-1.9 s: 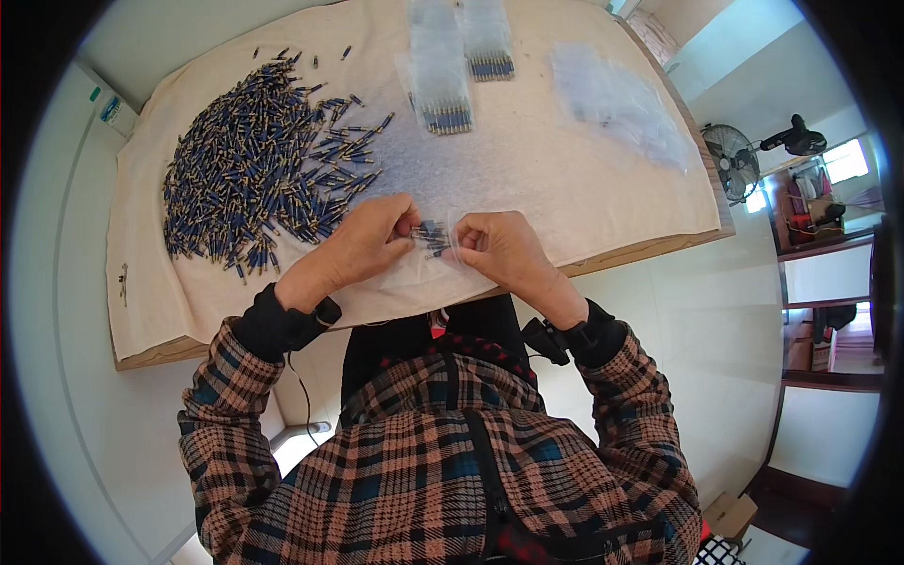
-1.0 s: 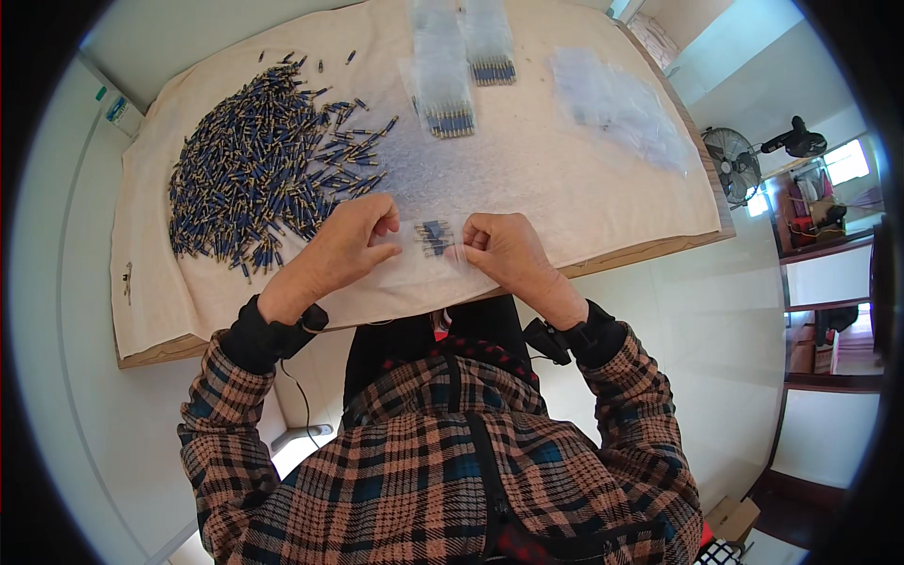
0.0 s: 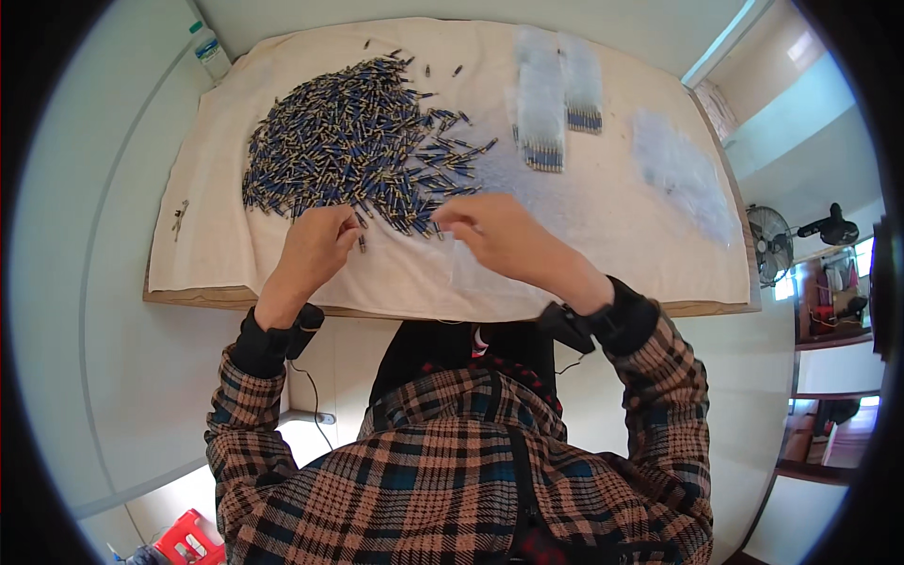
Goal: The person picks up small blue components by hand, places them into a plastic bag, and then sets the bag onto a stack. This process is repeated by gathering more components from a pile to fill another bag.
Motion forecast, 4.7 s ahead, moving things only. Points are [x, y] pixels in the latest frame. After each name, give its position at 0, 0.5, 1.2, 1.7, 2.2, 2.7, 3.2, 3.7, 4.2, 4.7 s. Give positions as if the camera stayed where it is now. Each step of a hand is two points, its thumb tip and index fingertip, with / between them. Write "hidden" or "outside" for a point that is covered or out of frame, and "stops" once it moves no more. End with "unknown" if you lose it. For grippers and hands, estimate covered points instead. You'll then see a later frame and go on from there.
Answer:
bunch of small blue components: hidden hidden hidden [416, 195] [417, 187] [423, 180] [421, 179] [418, 180] [448, 184] [460, 185]
left hand: [357, 231]/[353, 229] [384, 182]/[389, 178] [414, 168]/[405, 144] [409, 207]/[404, 195] [405, 202]/[405, 194] [405, 196]/[405, 182] [421, 188]/[423, 186] [409, 185]/[413, 201] [436, 191]/[443, 214] [461, 196]/[475, 220]
right hand: [455, 221]/[445, 215] [428, 178]/[406, 178] [431, 157]/[429, 140] [425, 203]/[422, 185] [433, 189]/[427, 179] [440, 172]/[434, 165] [423, 168]/[422, 170] [435, 155]/[427, 159] [458, 178]/[452, 178] [469, 192]/[466, 179]

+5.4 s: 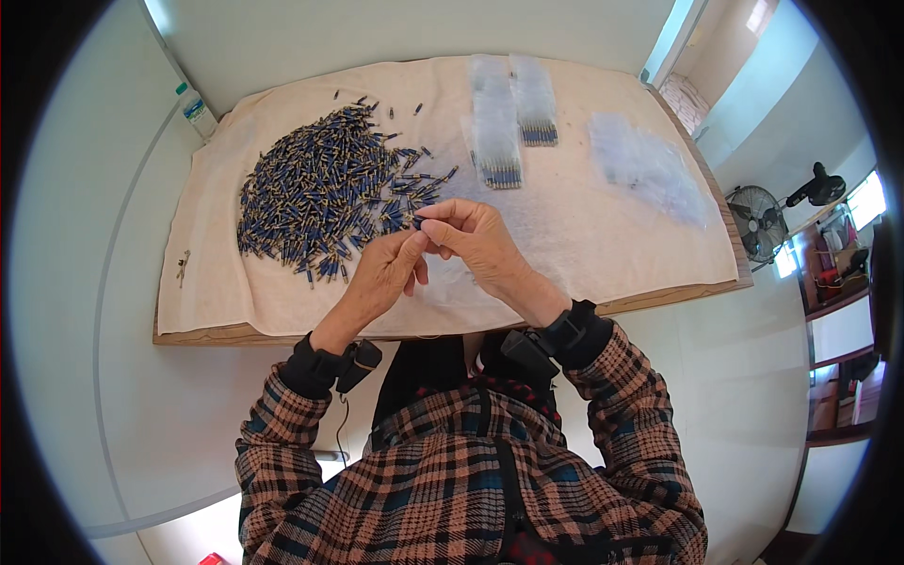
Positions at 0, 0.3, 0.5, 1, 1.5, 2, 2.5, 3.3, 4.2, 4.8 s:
small clear plastic bag: [453, 281] [453, 281] [453, 281] [453, 281] [478, 278] [483, 279] [484, 280] [482, 279] [467, 285] [467, 285]
bunch of small blue components: [420, 222] [419, 223] [422, 227] [467, 240] [534, 280] [505, 290] [490, 287] hidden hidden hidden
left hand: [424, 233]/[433, 251] [418, 222]/[415, 219] [414, 224]/[415, 225] [454, 233]/[455, 236] [471, 272]/[462, 265] [476, 280]/[463, 273] [474, 279]/[462, 272] [470, 290]/[466, 274] [413, 252]/[413, 240] [406, 245]/[407, 238]
right hand: [427, 224]/[417, 216] [426, 230]/[420, 221] [430, 234]/[425, 221] [485, 242]/[480, 237] [547, 277]/[544, 275] [513, 289]/[512, 289] [506, 298]/[503, 283] [503, 296]/[505, 285] [470, 276]/[470, 271] [466, 292]/[465, 287]

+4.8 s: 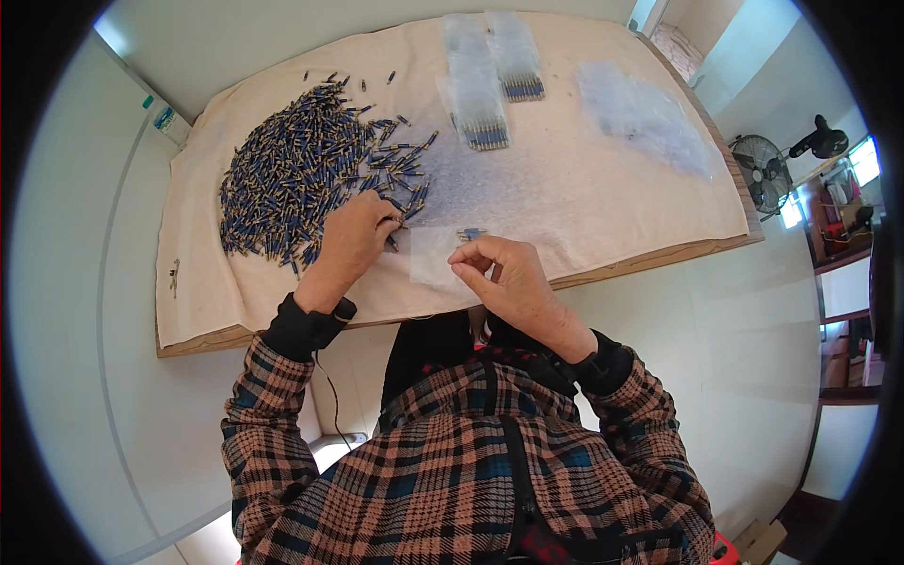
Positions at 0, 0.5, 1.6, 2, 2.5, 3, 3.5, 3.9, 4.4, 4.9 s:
small clear plastic bag: [444, 256] [444, 256] [444, 256] [444, 256] [444, 256] [475, 252] [474, 253] [476, 255] [475, 255] [475, 248]
bunch of small blue components: [394, 223] [417, 228] [466, 237] [469, 237] [510, 245] [511, 262] [505, 265] [487, 270] [484, 269] hidden
left hand: [391, 220]/[392, 213] [410, 221]/[415, 213] [449, 223]/[443, 227] [456, 232]/[448, 238] [483, 248]/[473, 245] [465, 263]/[456, 256] [466, 267]/[458, 258] [467, 267]/[459, 257] [468, 265]/[460, 255] [464, 259]/[459, 253]
right hand: [457, 266]/[456, 261] [453, 252]/[450, 230] [475, 251]/[470, 241] [480, 248]/[476, 239] [525, 253]/[524, 247] [525, 266]/[524, 265] [519, 263]/[519, 262] [503, 270]/[504, 269] [496, 274]/[500, 266] [505, 253]/[508, 245]

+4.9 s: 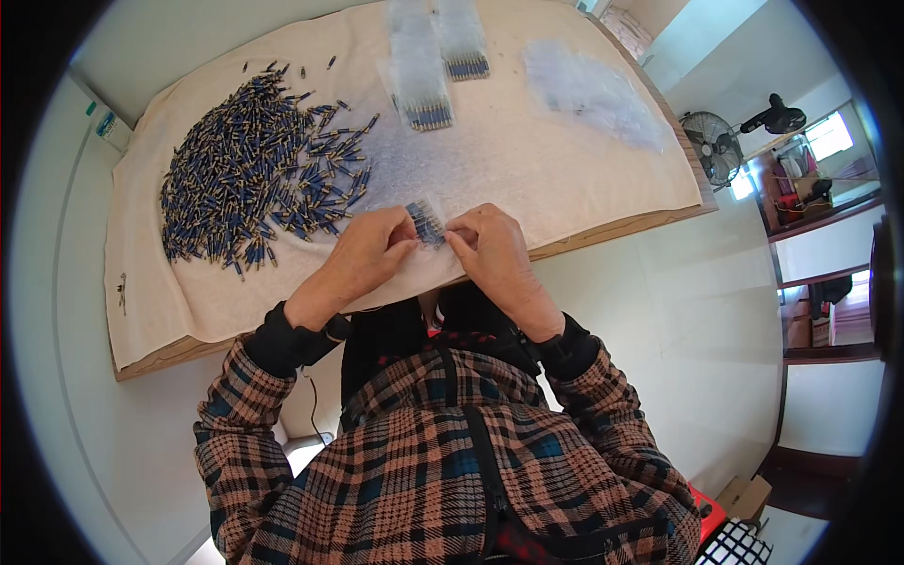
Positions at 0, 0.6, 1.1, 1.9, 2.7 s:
small clear plastic bag: [421, 230] [416, 230] [412, 229] [408, 244] [405, 254]
left hand: [410, 244]/[405, 238] [391, 229]/[386, 223] [387, 215]/[403, 184] [386, 212]/[397, 202] [384, 225]/[382, 220]
right hand: [452, 234]/[455, 226] [448, 224]/[451, 217] [442, 221]/[444, 217] [429, 219]/[430, 213] [419, 221]/[421, 217]

